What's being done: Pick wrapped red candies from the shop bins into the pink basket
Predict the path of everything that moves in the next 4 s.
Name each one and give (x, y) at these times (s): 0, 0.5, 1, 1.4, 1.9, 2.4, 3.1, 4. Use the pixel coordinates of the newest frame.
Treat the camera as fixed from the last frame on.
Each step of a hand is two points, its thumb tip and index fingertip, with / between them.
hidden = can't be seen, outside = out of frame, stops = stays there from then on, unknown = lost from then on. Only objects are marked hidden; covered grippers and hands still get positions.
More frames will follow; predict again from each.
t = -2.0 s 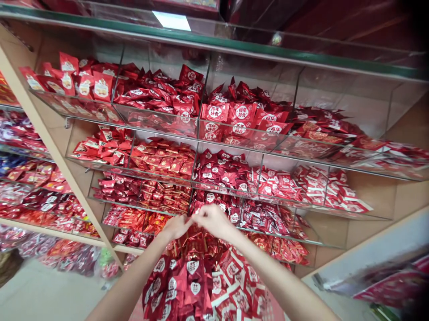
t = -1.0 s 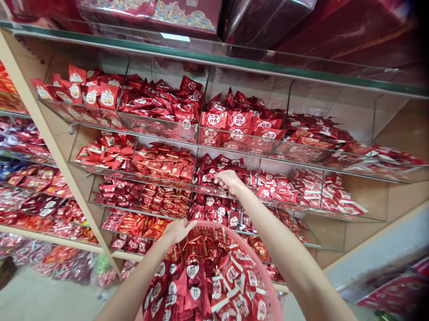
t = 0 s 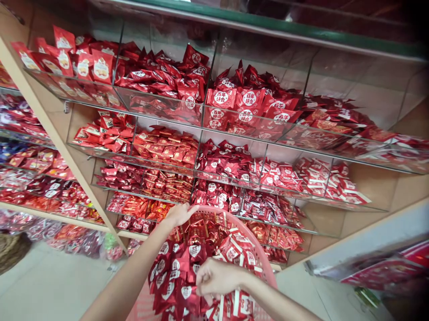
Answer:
dark red candy packet with white label: (190, 293) (177, 296) (170, 290) hidden hidden hidden hidden hidden
dark red candy packet with white label: hidden hidden hidden hidden hidden (212, 165) (215, 190) (211, 257)
right hand: (203, 296)/(203, 301) (171, 297)/(184, 305) (170, 282)/(169, 290) (175, 271)/(178, 283) (214, 167)/(220, 172) (209, 170)/(217, 173) (226, 195)/(227, 198) (215, 251)/(219, 255)

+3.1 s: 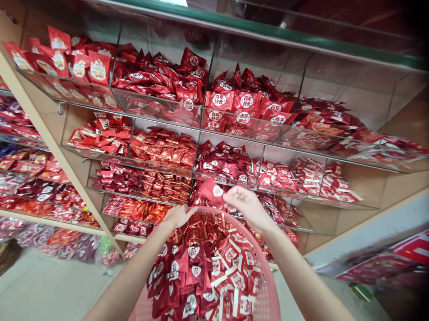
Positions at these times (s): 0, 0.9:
dark red candy packet with white label: (214, 192) (211, 258)
right hand: (225, 196)/(226, 199) (214, 253)/(219, 256)

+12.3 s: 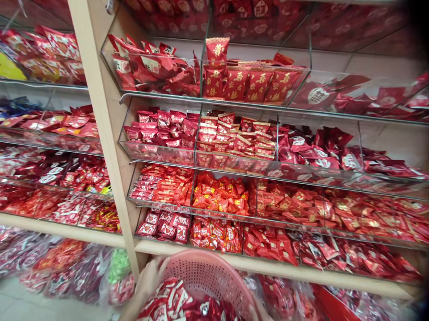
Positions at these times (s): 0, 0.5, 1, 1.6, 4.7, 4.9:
pink plastic basket: (198, 299) (199, 290) (199, 280) (197, 292) hidden (196, 300)
left hand: (169, 257)/(169, 260) (163, 262)/(164, 266) (162, 265)/(162, 266) (159, 268)/(159, 266) (187, 268)/(189, 273) (163, 257)/(163, 257)

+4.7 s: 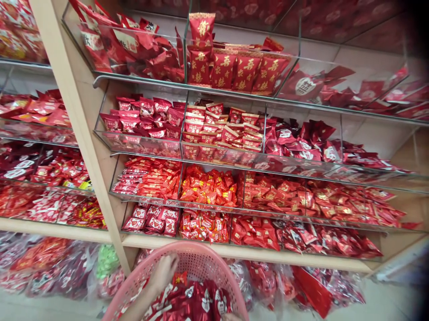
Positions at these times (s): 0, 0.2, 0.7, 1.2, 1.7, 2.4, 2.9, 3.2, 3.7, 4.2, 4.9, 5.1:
pink plastic basket: hidden (183, 291) (184, 290) (184, 291) (182, 305) (181, 305) (181, 301) (183, 298) (183, 294) (183, 297) (182, 305) (178, 309)
small orange-red wrapped candy: hidden hidden (228, 193) (230, 192) (220, 226) (199, 259) (188, 277) (187, 278) (187, 278) (187, 278) (187, 278) (187, 281)
small orange-red wrapped candy: hidden hidden hidden hidden hidden hidden hidden hidden hidden (230, 194) (194, 242) (181, 270)
left hand: (175, 260)/(178, 265) (150, 252)/(151, 251) (140, 270)/(143, 263) (139, 271)/(144, 262) (145, 265)/(142, 267) (146, 263)/(141, 268) (144, 266)/(141, 267) (139, 274)/(144, 260) (137, 273)/(143, 262) (135, 277)/(146, 259) (143, 267)/(142, 265) (145, 264)/(141, 268)

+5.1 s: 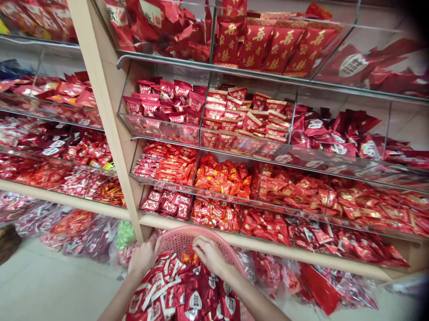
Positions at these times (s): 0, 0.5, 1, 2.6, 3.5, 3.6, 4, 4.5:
pink plastic basket: (188, 282) (187, 281) (191, 273) (189, 283) (189, 276) stops
small orange-red wrapped candy: (192, 250) (181, 256) stops
small orange-red wrapped candy: hidden hidden hidden (188, 241) (191, 253) stops
right hand: (196, 248)/(193, 252) (185, 258)/(182, 260) (193, 230)/(188, 231) (193, 233)/(191, 236) (196, 245)/(193, 247) (196, 242)/(193, 243) (217, 194)/(214, 196) (227, 182)/(226, 184)

